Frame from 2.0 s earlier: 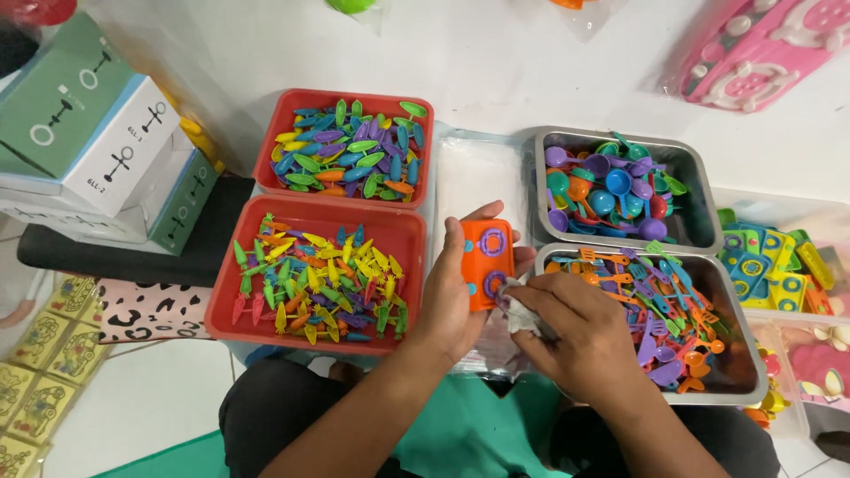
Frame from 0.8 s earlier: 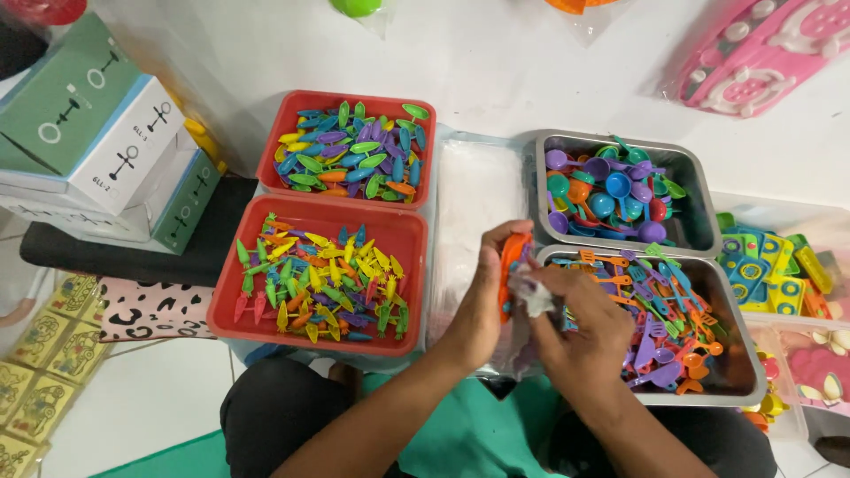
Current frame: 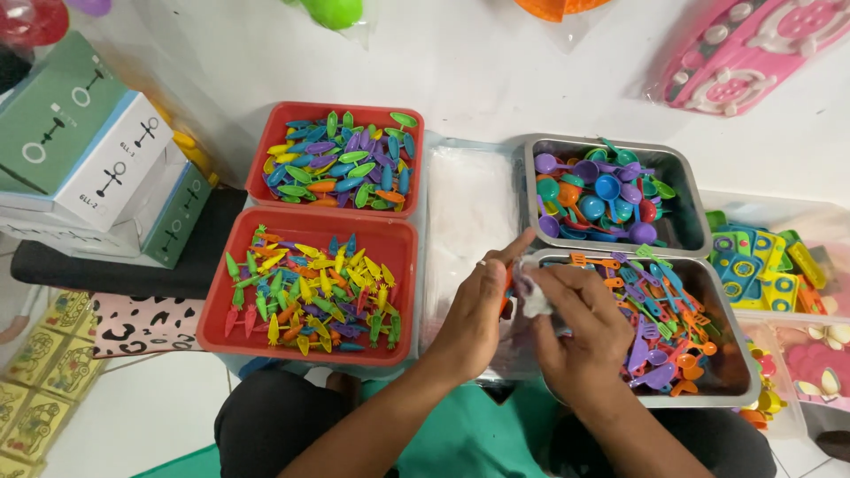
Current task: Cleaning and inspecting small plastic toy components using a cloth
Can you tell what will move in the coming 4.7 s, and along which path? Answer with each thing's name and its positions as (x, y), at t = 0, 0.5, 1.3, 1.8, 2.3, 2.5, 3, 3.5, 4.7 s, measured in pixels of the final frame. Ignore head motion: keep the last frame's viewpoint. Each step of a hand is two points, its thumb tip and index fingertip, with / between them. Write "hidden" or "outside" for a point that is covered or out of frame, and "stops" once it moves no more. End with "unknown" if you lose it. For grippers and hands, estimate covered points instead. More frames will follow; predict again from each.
orange toy stove: (507, 285) (457, 264) (515, 303) (505, 303) (497, 299) (503, 295) (491, 269) (458, 264) (467, 240)
grey and purple cloth: (533, 296) (478, 326) (562, 278) (519, 312) (518, 296) (533, 284) (504, 310) (505, 314) (611, 297)
left hand: (493, 260)/(533, 232) (411, 232)/(458, 206) (500, 261)/(549, 249) (497, 266)/(516, 293) (487, 255)/(531, 247) (487, 254)/(528, 239) (458, 245)/(513, 225) (403, 229)/(471, 203) (589, 265)/(569, 235)
right hand: (538, 296)/(527, 272) (491, 330)/(470, 315) (558, 279)/(549, 259) (535, 299)/(516, 275) (536, 296)/(518, 271) (539, 288)/(530, 265) (507, 315)/(499, 289) (509, 313)/(500, 290) (609, 258)/(602, 244)

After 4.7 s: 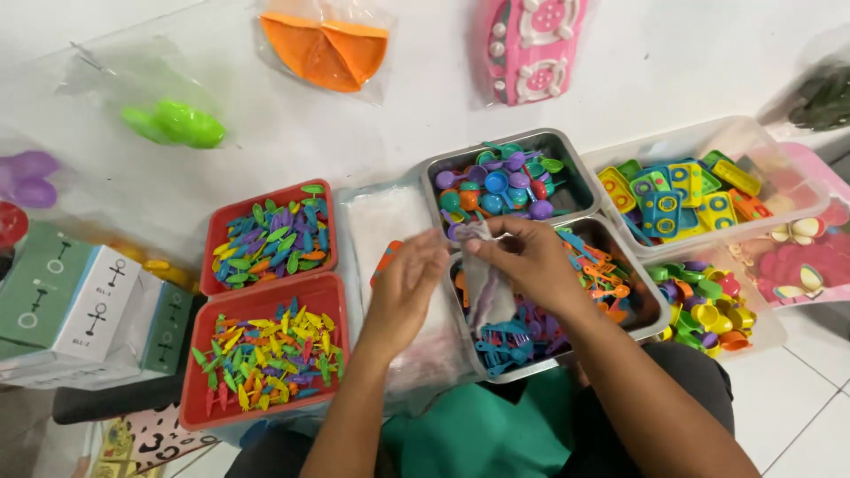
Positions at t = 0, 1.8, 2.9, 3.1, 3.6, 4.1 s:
grey and purple cloth: (483, 276) (327, 370) (386, 256) (382, 272) (367, 302) (381, 298)
yellow toy pot: hidden (716, 261) (403, 260) (406, 264) (409, 283) (411, 274)
left hand: (446, 257)/(442, 236) (299, 356)/(307, 345) (382, 284)/(400, 254) (371, 316)/(411, 269) (409, 329)/(395, 272) (371, 331)/(401, 267)
right hand: (467, 246)/(463, 236) (694, 258)/(710, 250) (402, 282)/(403, 242) (405, 285)/(406, 247) (411, 298)/(406, 264) (411, 295)/(409, 254)

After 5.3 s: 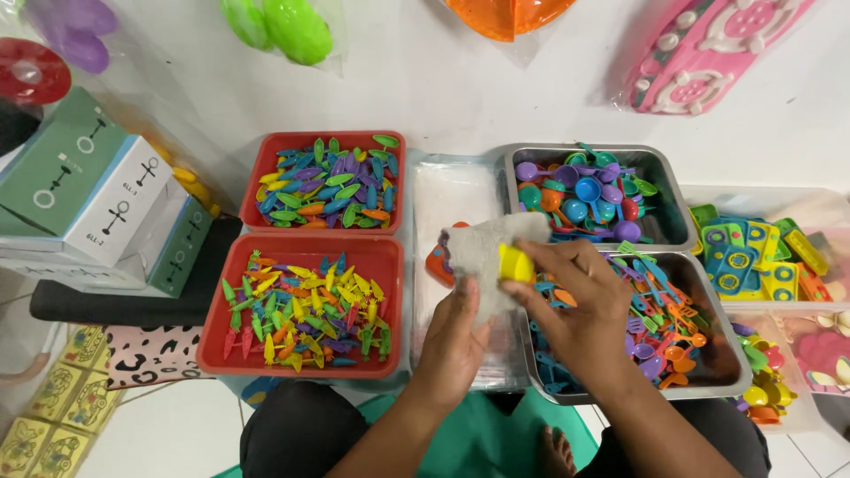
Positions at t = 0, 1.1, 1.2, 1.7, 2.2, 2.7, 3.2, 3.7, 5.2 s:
grey and purple cloth: (489, 260) (488, 268) (488, 269) (501, 287) (473, 292) (490, 300) (492, 298) (519, 300) (479, 274)
yellow toy pot: (515, 264) (541, 256) (522, 262) (518, 273) (499, 311) (510, 284) (515, 296) hidden (512, 286)
left hand: (466, 281)/(499, 258) (462, 270)/(470, 266) (471, 275)/(489, 264) (487, 291)/(491, 266) (503, 314)/(508, 296) (489, 302)/(500, 272) (492, 294)/(513, 265) (518, 301)/(531, 300) (482, 276)/(480, 270)
right hand: (507, 283)/(524, 240) (529, 276)/(554, 218) (518, 279)/(529, 228) (510, 297)/(522, 251) (493, 334)/(493, 286) (509, 313)/(510, 260) (511, 335)/(510, 270) (509, 311)/(515, 273) (503, 285)/(504, 254)

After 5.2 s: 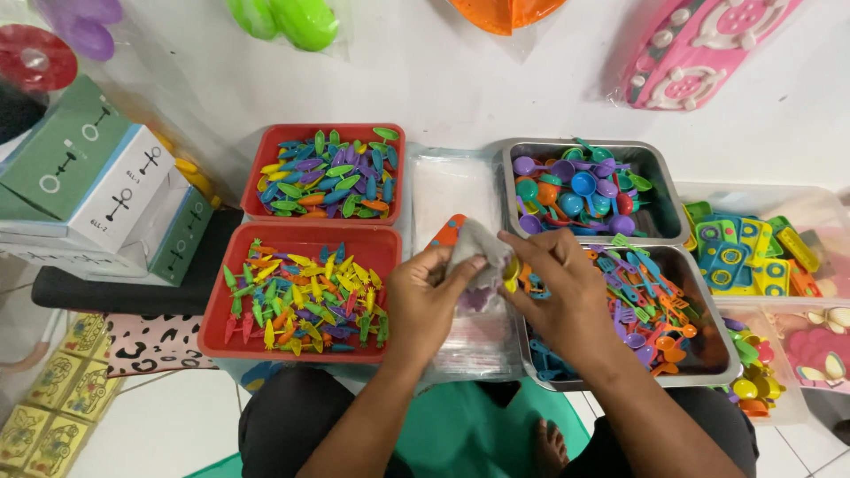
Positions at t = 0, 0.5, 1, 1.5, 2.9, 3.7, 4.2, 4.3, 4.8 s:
grey and purple cloth: (479, 263) (404, 227) (411, 225) (409, 222) (496, 265) (485, 262) (498, 290) (511, 315) (475, 258)
yellow toy pot: (511, 274) (469, 282) stops
purple toy pan: hidden hidden hidden (637, 165) (492, 241) hidden hidden hidden hidden
left hand: (482, 265)/(480, 259) (362, 207)/(383, 205) (410, 229)/(394, 218) (410, 225)/(409, 218) (482, 262)/(480, 239) (477, 260)/(477, 246) (482, 288)/(493, 272) (492, 302)/(507, 290) (464, 253)/(470, 244)
right hand: (502, 275)/(504, 243) (468, 305)/(475, 290) (617, 185)/(616, 183) (635, 166)/(624, 161) (501, 265)/(501, 242) (500, 274)/(495, 281) (523, 288)/(508, 282) (531, 298)/(517, 297) (499, 284)/(484, 293)

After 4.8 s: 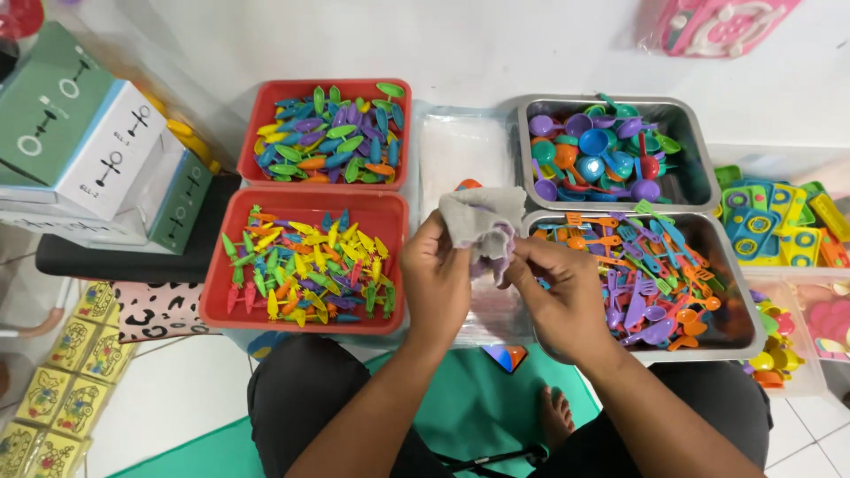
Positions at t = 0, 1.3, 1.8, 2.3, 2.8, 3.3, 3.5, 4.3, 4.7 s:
grey and purple cloth: (483, 227) (513, 222) (533, 224) (520, 223) (514, 213) (517, 211) (496, 198) (519, 275) (492, 216)
left hand: (471, 221)/(478, 211) (503, 209)/(506, 204) (526, 221)/(530, 209) (492, 223)/(516, 197) (487, 215)/(504, 175) (502, 214)/(503, 200) (489, 201)/(491, 192) (498, 265)/(521, 246) (491, 227)/(505, 236)
right hand: (508, 254)/(492, 265) (532, 255)/(517, 260) (546, 254)/(529, 250) (535, 247)/(519, 259) (532, 243)/(514, 248) (536, 237)/(518, 238) (526, 214)/(504, 218) (539, 271)/(548, 281) (515, 247)/(512, 270)

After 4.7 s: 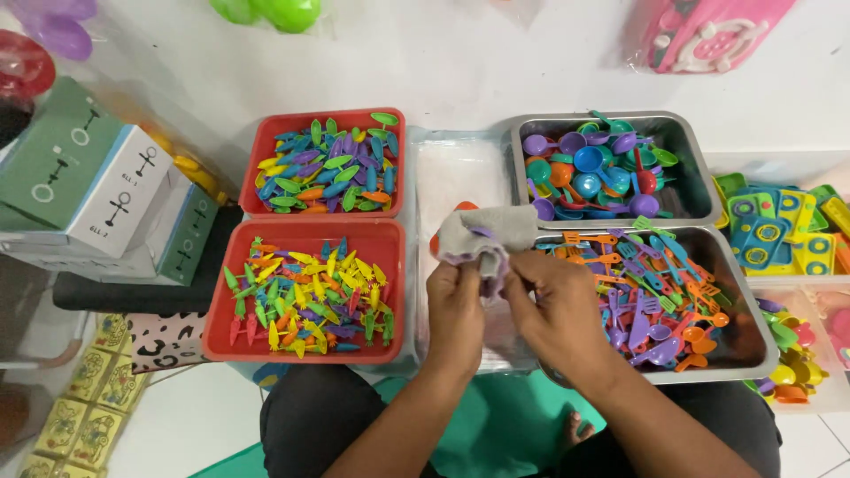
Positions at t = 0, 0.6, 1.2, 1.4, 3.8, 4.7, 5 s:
grey and purple cloth: (483, 240) (490, 245) (364, 212) (355, 214) (434, 223) (426, 230) (428, 232)
purple toy pan: hidden (520, 240) (473, 219) (466, 174) stops
left hand: (482, 251)/(497, 260) (487, 255)/(492, 277) (356, 208)/(368, 203) (348, 207)/(358, 198) (400, 219)/(430, 196) (391, 225)/(412, 212) (398, 229)/(420, 217)
right hand: (507, 271)/(504, 294) (519, 252)/(508, 227) (477, 211)/(474, 206) (458, 214)/(463, 190) outside (551, 324)/(565, 299) (568, 307)/(573, 304)

